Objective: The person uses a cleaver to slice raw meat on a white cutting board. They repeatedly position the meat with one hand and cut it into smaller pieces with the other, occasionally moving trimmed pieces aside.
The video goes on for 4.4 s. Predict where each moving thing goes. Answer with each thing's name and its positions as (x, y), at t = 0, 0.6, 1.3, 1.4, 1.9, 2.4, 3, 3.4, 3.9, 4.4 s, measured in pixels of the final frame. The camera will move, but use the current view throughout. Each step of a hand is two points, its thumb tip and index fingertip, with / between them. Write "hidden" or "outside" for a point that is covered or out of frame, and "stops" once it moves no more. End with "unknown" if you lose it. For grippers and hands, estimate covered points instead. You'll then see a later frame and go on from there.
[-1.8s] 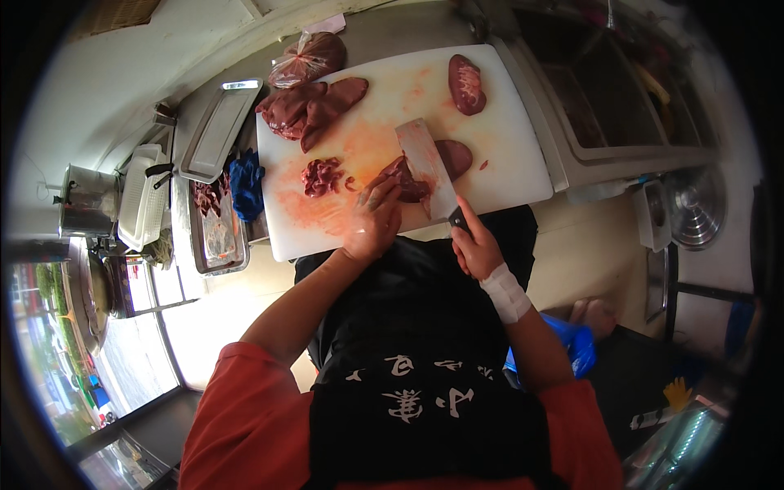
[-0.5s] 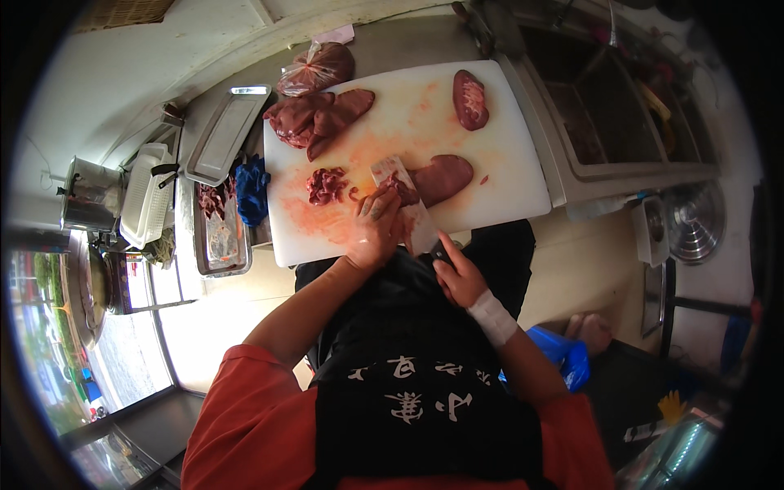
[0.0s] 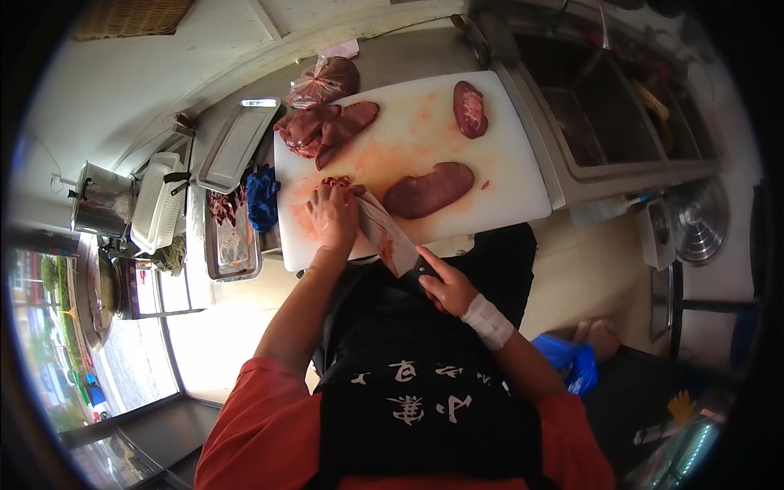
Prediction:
steel cleaver with black handle: (391, 240) (421, 195) (413, 216) (415, 225) (382, 216) (346, 221) (496, 230) (612, 368) (564, 375) (583, 344)
smooth dark red kidney half: (429, 190) (429, 190) (429, 190) (429, 190) (429, 190) (429, 190) (429, 190) (429, 190) (417, 184) (354, 129)
pile of small meat trimmings: (334, 189) (334, 189) (334, 189) (334, 189) (334, 191) (324, 194) (536, 182) (644, 357) hidden hidden
left hand: (349, 195)/(343, 193) (391, 227)/(394, 209) (391, 228)/(394, 211) (391, 228)/(393, 210) (352, 204)/(344, 192) (329, 194)/(316, 178) (525, 181)/(523, 148) (543, 221)/(556, 201) (418, 187)/(416, 168) (339, 124)/(334, 113)
right hand: (424, 282)/(420, 247) (441, 243)/(448, 211) (438, 261)/(441, 228) (441, 272)/(444, 239) (405, 265)/(409, 232) (368, 259)/(369, 226) (489, 280)/(509, 240) (578, 382)/(602, 383) (548, 384)/(561, 385) (562, 357)/(578, 354)

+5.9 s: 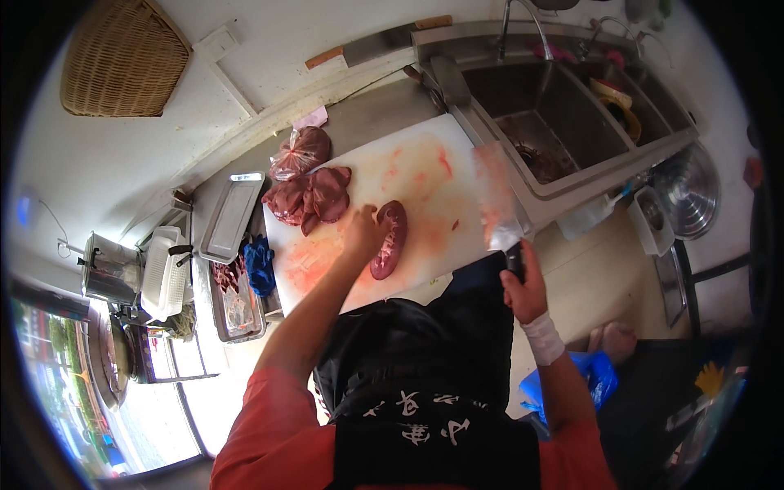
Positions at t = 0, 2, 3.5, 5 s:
steel cleaver with black handle: (500, 208) (437, 253) (413, 235) (409, 303)
left hand: (388, 224)/(372, 209) (398, 258)/(403, 231) (401, 261)/(403, 234) (379, 262)/(381, 252)
right hand: (504, 274)/(519, 240) (455, 311)/(462, 275) (429, 288)/(436, 255) (445, 342)/(438, 309)

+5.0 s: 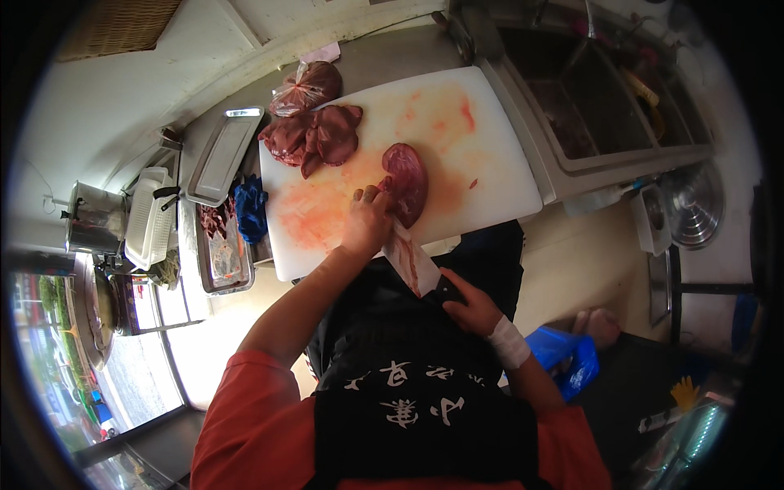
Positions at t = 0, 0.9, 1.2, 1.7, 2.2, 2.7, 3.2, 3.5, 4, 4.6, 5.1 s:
steel cleaver with black handle: (413, 262) (472, 217) (495, 204) (456, 214) (453, 209) (443, 199) (431, 200) (434, 214) (427, 219) (412, 222) (380, 230)
red kidney half with white core: (407, 184) (412, 192) (437, 182) (428, 201) stops
thin dark red meat slice: hidden hidden hidden hidden hidden hidden hidden hidden hidden (398, 204) (373, 211)
left hand: (383, 214)/(387, 203) (422, 180)/(419, 170) (423, 168)/(425, 169) (408, 232)/(409, 204) (407, 239)/(405, 210) (402, 245)/(402, 216) (395, 246)/(399, 223) (395, 245)/(400, 224) (392, 249)/(398, 226) (392, 251)/(396, 225) (377, 226)/(370, 216)
right hand: (447, 308)/(443, 272) (483, 282)/(494, 246) (502, 277)/(517, 238) (472, 273)/(482, 240) (471, 266)/(479, 232) (463, 254)/(469, 221) (456, 253)/(460, 220) (459, 267)/(463, 235) (454, 272)/(457, 238) (442, 273)/(444, 240) (402, 272)/(405, 234)

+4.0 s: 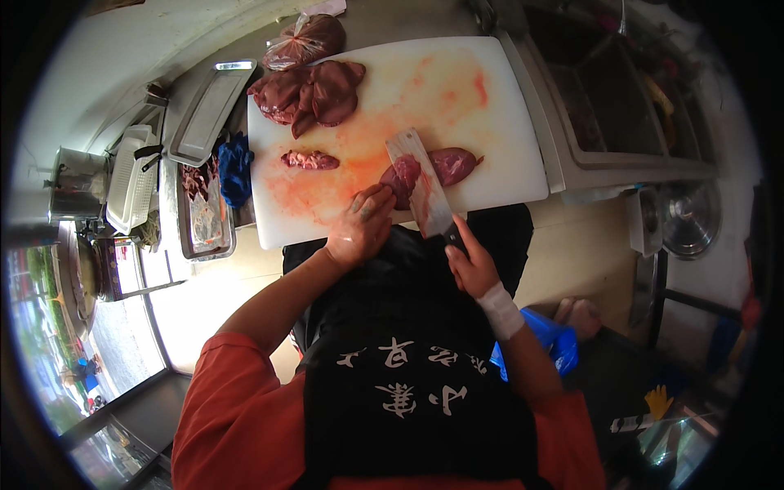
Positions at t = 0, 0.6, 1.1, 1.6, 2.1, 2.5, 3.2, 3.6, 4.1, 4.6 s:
steel cleaver with black handle: (425, 192) (408, 194) (374, 200) (426, 201) (432, 161) (426, 178) (421, 195) (413, 199) (406, 208) (351, 188)
thin dark red meat slice: hidden (397, 173) (368, 179) (331, 157) (335, 159) (335, 159) (335, 159) (335, 159) (335, 159) hidden
left hand: (385, 221)/(394, 197) (384, 223)/(391, 195) (371, 194)/(364, 183) (317, 165)/(312, 160) (384, 224)/(388, 198) (382, 226)/(387, 201) (379, 225)/(385, 201) (377, 224)/(385, 201) (378, 221)/(385, 202) (325, 170)/(324, 163)
right hand: (449, 251)/(455, 216) (436, 252)/(441, 216) (394, 247)/(401, 206) (448, 265)/(456, 227) (449, 222)/(459, 187) (451, 240)/(458, 204) (448, 254)/(453, 218) (441, 257)/(446, 222) (435, 264)/(438, 228) (377, 236)/(381, 201)

